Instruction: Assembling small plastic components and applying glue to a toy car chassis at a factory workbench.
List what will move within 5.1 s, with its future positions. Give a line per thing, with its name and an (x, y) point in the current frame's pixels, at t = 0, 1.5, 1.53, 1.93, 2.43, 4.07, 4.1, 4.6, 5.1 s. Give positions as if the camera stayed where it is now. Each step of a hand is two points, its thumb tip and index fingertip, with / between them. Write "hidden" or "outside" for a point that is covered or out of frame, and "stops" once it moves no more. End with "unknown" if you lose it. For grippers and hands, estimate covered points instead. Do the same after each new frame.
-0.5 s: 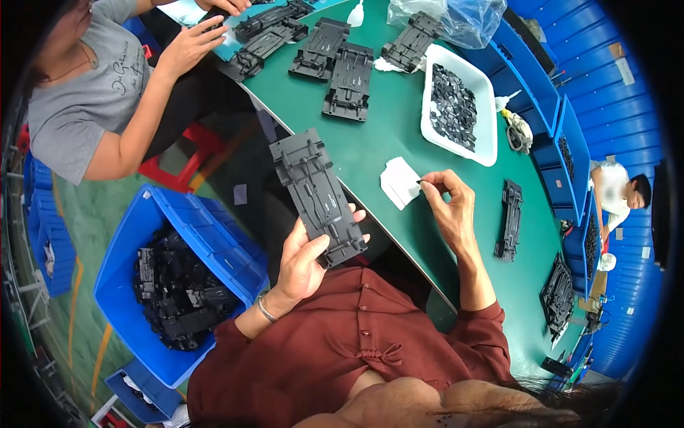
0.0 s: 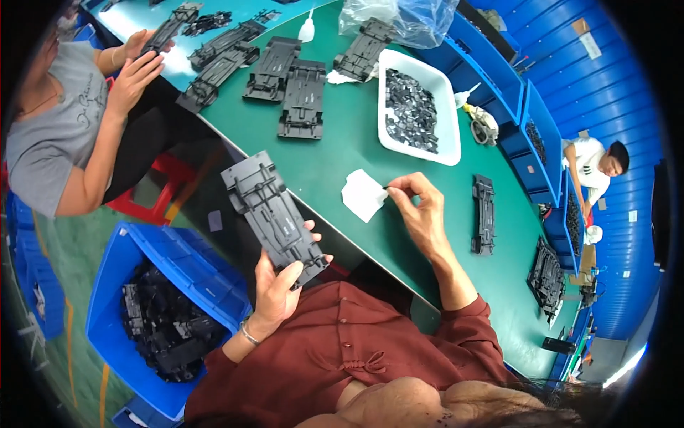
black toy car chassis: (274, 219) (267, 216) (266, 216) (271, 221) (268, 221) (269, 227) (268, 229) (284, 232) (285, 232)
small black plastic component: (386, 188) (372, 183) (374, 182) (371, 180) hidden (381, 173) (382, 174) (335, 252) (334, 265)
left hand: (301, 264)/(291, 220) (290, 257)/(288, 221) (290, 256)/(288, 221) (295, 260)/(294, 228) (291, 260)/(291, 231) (270, 263)/(287, 231) (262, 263)/(289, 231) (257, 252)/(309, 232) (262, 257)/(309, 236)
right hand: (393, 191)/(394, 187) (380, 188)/(381, 183) (381, 187)/(383, 183) (380, 184)/(381, 181) (377, 194)/(376, 186) (390, 175)/(391, 172) (390, 178)/(391, 175) (347, 250)/(348, 248) (347, 262)/(347, 262)

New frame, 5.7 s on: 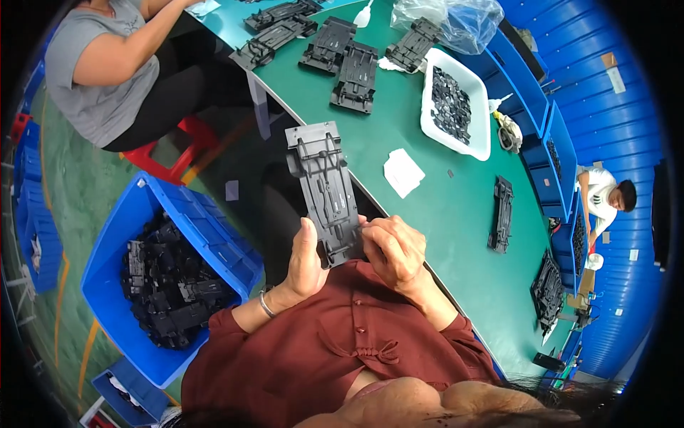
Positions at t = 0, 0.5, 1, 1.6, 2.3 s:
black toy car chassis: (326, 193) (327, 195) (330, 194) (329, 193) (347, 196)
small black plastic component: (359, 227) hidden hidden (375, 232) (380, 234)
left hand: (300, 217)/(347, 207) (304, 225)/(345, 210) (306, 229)/(350, 213) (313, 228)/(350, 211) (322, 226)/(360, 211)
right hand: (370, 232)/(370, 229) (370, 237)/(371, 230) (372, 237)/(373, 231) (381, 239)/(391, 232) (386, 230)/(389, 229)

